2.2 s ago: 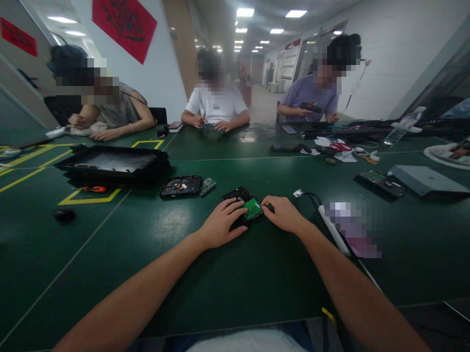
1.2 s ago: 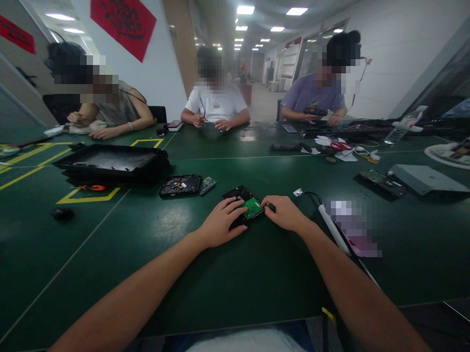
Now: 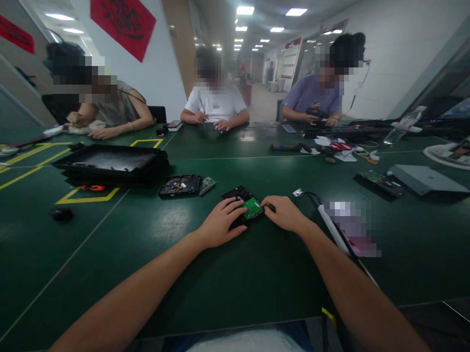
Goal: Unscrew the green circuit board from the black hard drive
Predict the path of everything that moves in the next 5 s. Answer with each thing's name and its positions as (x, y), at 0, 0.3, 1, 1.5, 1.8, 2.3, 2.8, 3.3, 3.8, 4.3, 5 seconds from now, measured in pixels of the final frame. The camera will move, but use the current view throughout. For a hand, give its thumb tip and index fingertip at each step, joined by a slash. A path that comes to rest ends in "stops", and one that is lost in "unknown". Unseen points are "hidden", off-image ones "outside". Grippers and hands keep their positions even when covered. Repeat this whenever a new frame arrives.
yellow and black screwdriver: (271, 207) (271, 207) (271, 207) (275, 198) (288, 185) (278, 185) (282, 184) (282, 185) (281, 185) (280, 184) (277, 183)
left hand: (245, 228)/(249, 209) (245, 228)/(249, 209) (244, 228)/(249, 209) (244, 228)/(249, 209) (244, 228)/(248, 209) (242, 226)/(249, 209) (253, 219)/(255, 202) stops
right hand: (266, 207)/(261, 207) (266, 207)/(261, 207) (266, 207)/(261, 207) (271, 201)/(266, 198) (281, 187)/(284, 171) (273, 190)/(274, 172) (276, 189)/(284, 172) (275, 189)/(282, 173) (275, 189)/(280, 172) stops

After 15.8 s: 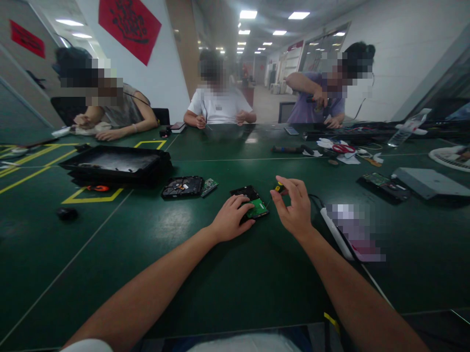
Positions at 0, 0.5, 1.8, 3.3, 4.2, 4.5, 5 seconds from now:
black hard drive with green circuit board: (249, 204) (249, 205) (249, 211) (253, 222) (260, 220) stops
yellow and black screwdriver: (279, 189) (277, 188) (281, 184) (273, 182) (254, 174) (258, 177) (253, 178)
left hand: (253, 221)/(255, 206) (253, 221)/(255, 207) (228, 207)/(231, 199) (255, 240)/(243, 210) (254, 177)/(258, 167) (260, 175)/(266, 173) (254, 172)/(255, 170)
right hand: (275, 192)/(277, 176) (276, 193)/(276, 177) (277, 190)/(281, 172) (272, 188)/(274, 168) (256, 182)/(261, 161) (263, 186)/(265, 175) (265, 200)/(267, 202)

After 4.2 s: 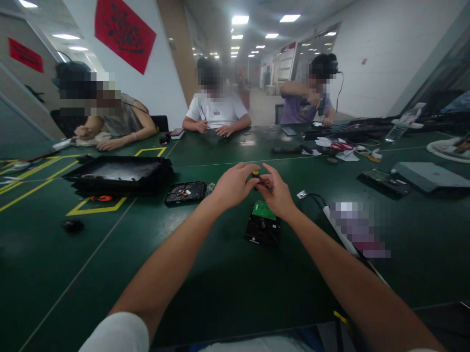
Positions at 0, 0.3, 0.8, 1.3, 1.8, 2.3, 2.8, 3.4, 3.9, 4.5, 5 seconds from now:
left hand: (256, 180)/(260, 170) (262, 178)/(267, 175) (255, 175)/(256, 173) (259, 177)/(259, 174) (254, 171)/(254, 170) (262, 173)/(253, 174) (259, 169)/(258, 174) (256, 166)/(258, 173) (258, 167)/(260, 172) (260, 169)/(256, 174) (256, 165)/(257, 175)
right hand: (258, 185)/(262, 164) (265, 188)/(267, 177) (268, 202)/(270, 203) (264, 208)/(267, 203) (264, 207)/(265, 202) (264, 208)/(265, 202) (264, 208)/(265, 202) (263, 208)/(263, 200) (264, 207)/(262, 201) (264, 209)/(264, 201) (267, 204)/(264, 202)

